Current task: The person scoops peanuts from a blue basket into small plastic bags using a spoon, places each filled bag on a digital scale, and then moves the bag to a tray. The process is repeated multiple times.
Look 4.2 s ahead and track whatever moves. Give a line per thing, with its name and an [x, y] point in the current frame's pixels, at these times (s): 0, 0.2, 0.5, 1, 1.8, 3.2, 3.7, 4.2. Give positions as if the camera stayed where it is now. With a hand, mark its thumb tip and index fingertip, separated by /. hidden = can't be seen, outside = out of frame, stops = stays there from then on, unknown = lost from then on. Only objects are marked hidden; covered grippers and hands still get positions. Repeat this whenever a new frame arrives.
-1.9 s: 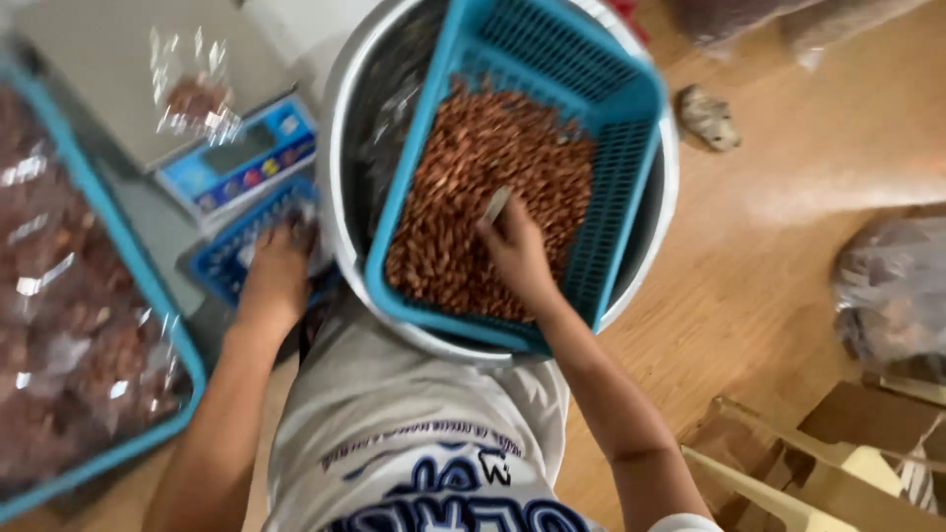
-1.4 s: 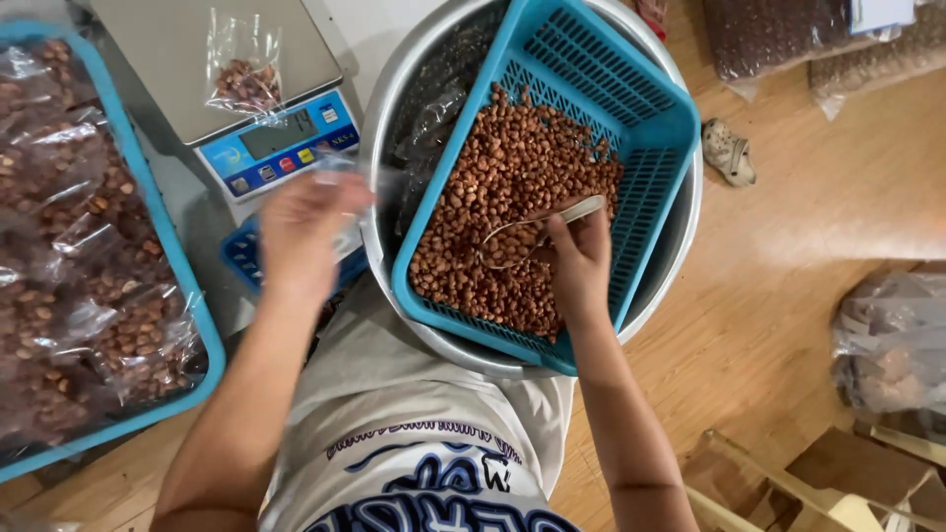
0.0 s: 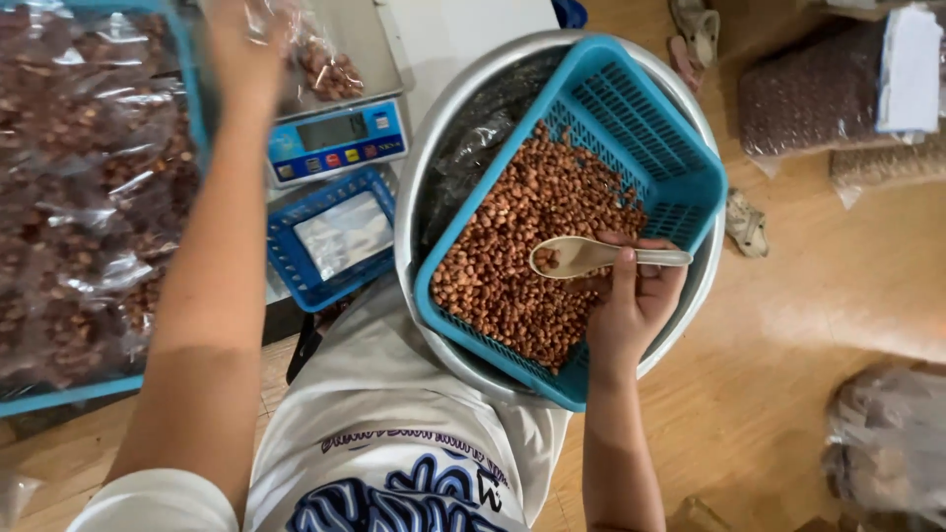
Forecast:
plastic spoon: [603, 256] [599, 263] [673, 260] [605, 271] [591, 278] [557, 278] [543, 286] [575, 297]
small clear bag of peanuts: [266, 21] [350, 118] [464, 250] [459, 232] hidden hidden [342, 191] [450, 337]
right hand: [632, 252]/[640, 249] [627, 255]/[636, 253] [710, 264]/[736, 266] [617, 271]/[621, 263] [616, 271]/[622, 271] [574, 272]/[585, 274] [563, 278]/[565, 276] [592, 290]/[604, 288]

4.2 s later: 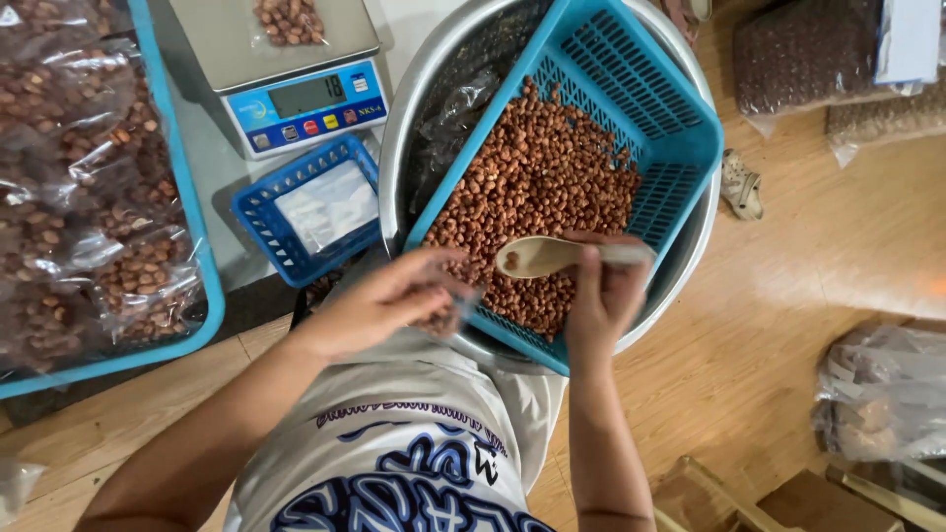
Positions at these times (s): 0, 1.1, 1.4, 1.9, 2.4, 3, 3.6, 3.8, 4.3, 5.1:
plastic spoon: [568, 256] [574, 250] [618, 235] [543, 268] [590, 277] [541, 233] [579, 219] [572, 225] [539, 240] [606, 228]
small clear bag of peanuts: [440, 303] [414, 264] [407, 254] outside hidden hidden hidden hidden hidden hidden
small clear bag of peanuts: [290, 21] [290, 21] [290, 21] [290, 21] [290, 21] [290, 21] [290, 21] [290, 21] [333, 100] [419, 258]
small clear bag of peanuts: hidden hidden hidden hidden hidden [316, 176] [512, 228] [524, 237] [328, 27] [300, 16]
right hand: [585, 247]/[597, 245] [596, 246]/[605, 243] [636, 237]/[676, 239] [567, 263]/[582, 262] [609, 270]/[606, 251] [536, 234]/[544, 223] [606, 206]/[625, 206] [569, 221]/[576, 228] [546, 231]/[558, 227] [622, 229]/[657, 231]

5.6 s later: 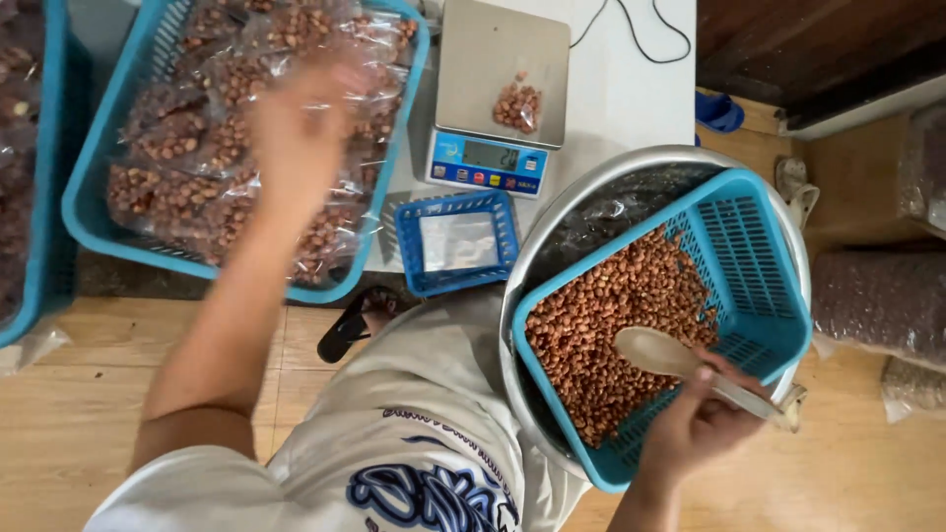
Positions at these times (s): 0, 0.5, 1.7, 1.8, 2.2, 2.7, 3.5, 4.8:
plastic spoon: [695, 371] [707, 358] [728, 363] [733, 361] [678, 357] [674, 352] [634, 324] [653, 329]
small clear bag of peanuts: [517, 103] [517, 103] [517, 103] [517, 103] [517, 103] [564, 57] [567, 368] [579, 321]
small clear bag of peanuts: hidden hidden [640, 354] [642, 355] [563, 148] [540, 118] stops
left hand: [371, 92]/[385, 89] [458, 198]/[464, 179] [640, 356]/[654, 328] [643, 359]/[657, 331] [563, 124]/[563, 129] [572, 46]/[563, 4] [588, 342]/[589, 348] [588, 288]/[591, 289]
right hand: [711, 370]/[730, 378] [697, 370]/[708, 351] [750, 361]/[764, 372] [760, 360]/[776, 370] [701, 362]/[711, 364] [692, 350]/[705, 351] [657, 321]/[667, 327] [676, 333]/[684, 343]

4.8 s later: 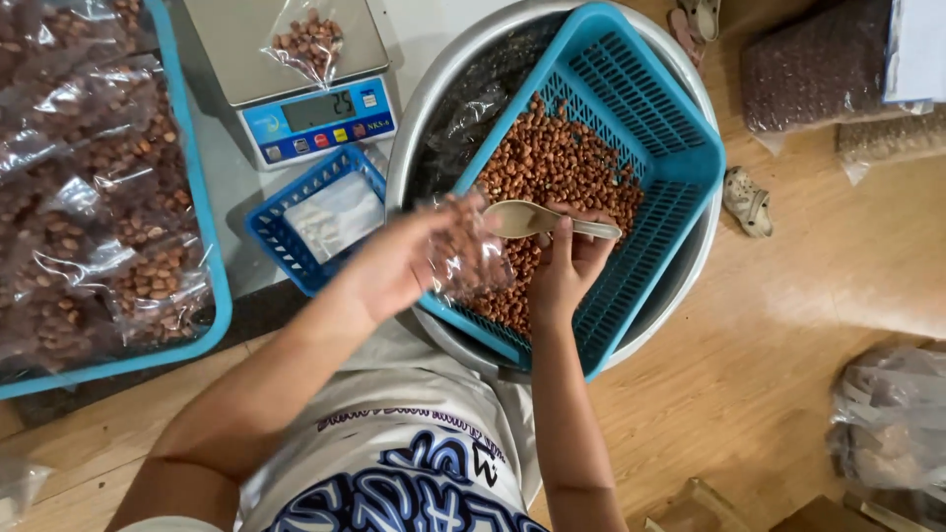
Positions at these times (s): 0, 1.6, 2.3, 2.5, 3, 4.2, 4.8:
plastic spoon: [547, 222] [540, 222] [569, 187] [549, 233] [648, 228] [538, 223] [549, 233]
small clear bag of peanuts: hidden hidden [362, 201] [357, 206] [517, 241] hidden [288, 49]
right hand: [570, 217]/[583, 222] [558, 221]/[577, 212] [564, 181]/[573, 187] [539, 228]/[549, 230] [653, 218]/[684, 216] [536, 243]/[542, 234] [557, 230]/[567, 226]

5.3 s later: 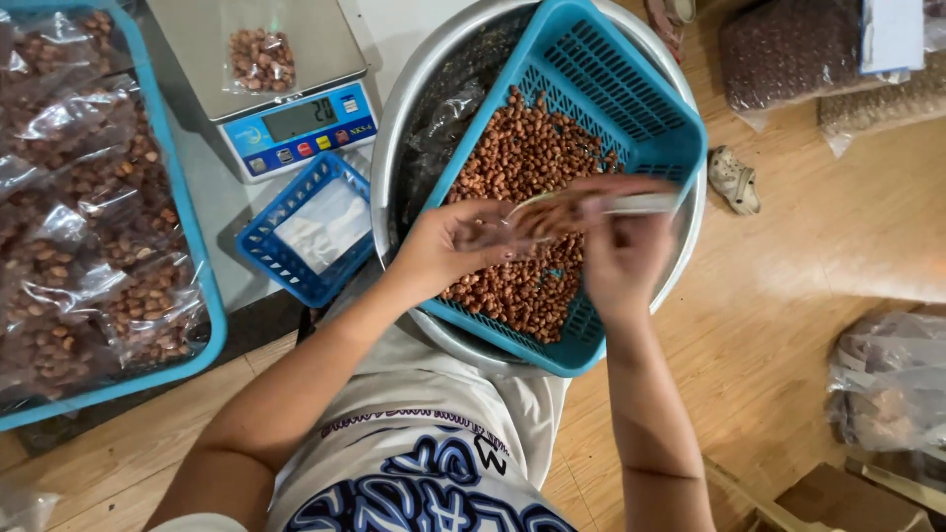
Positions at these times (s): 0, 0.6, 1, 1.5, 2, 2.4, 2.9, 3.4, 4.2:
plastic spoon: [588, 208] [530, 233] [541, 244] [519, 207] [504, 220] [512, 216] [524, 211] [522, 213] [612, 140]
small clear bag of peanuts: [260, 59] [260, 59] [199, 3] [416, 218] [475, 289] [457, 281] [211, 35] hidden hidden
small clear bag of peanuts: [495, 236] [383, 119] [258, 66] [258, 66] [258, 66] [258, 66] [250, 57] hidden hidden
left hand: [514, 255]/[515, 206] [364, 86]/[375, 86] outside [396, 171]/[412, 185] [474, 270]/[482, 264] [472, 245]/[478, 254] [217, 17]/outside outside [40, 15]/[7, 32]
right hand: [597, 192]/[623, 194] [545, 229]/[541, 223] [549, 240]/[554, 235] [537, 197]/[553, 200] [516, 207]/[532, 206] [527, 207]/[542, 204] [534, 207]/[550, 207] [532, 211]/[546, 206] [622, 144]/[635, 145]

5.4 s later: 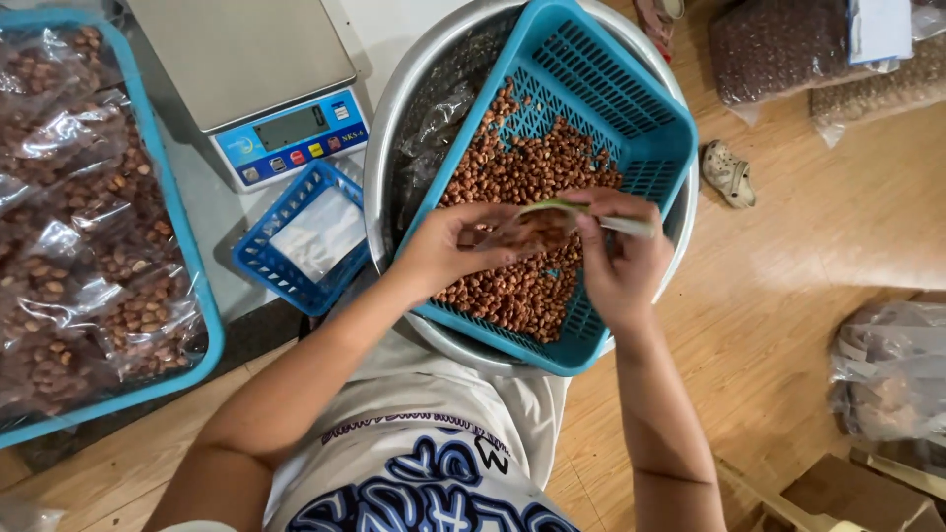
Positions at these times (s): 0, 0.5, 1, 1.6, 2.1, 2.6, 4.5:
plastic spoon: [582, 219] [587, 226] [566, 275] [567, 275] [536, 257] [518, 235] [557, 248]
small clear bag of peanuts: [510, 239] [422, 177] hidden hidden [253, 90] [253, 90] outside
small clear bag of peanuts: hidden hidden hidden hidden [322, 211] [315, 170] [255, 68]
left hand: [517, 257]/[517, 212] [419, 163]/[420, 149] unknown
right hand: [583, 206]/[596, 203] [599, 219]/[614, 217] [574, 269]/[588, 272] [576, 269]/[591, 269] [536, 264]/[542, 238] [531, 220]/[540, 216] [573, 234]/[588, 235]

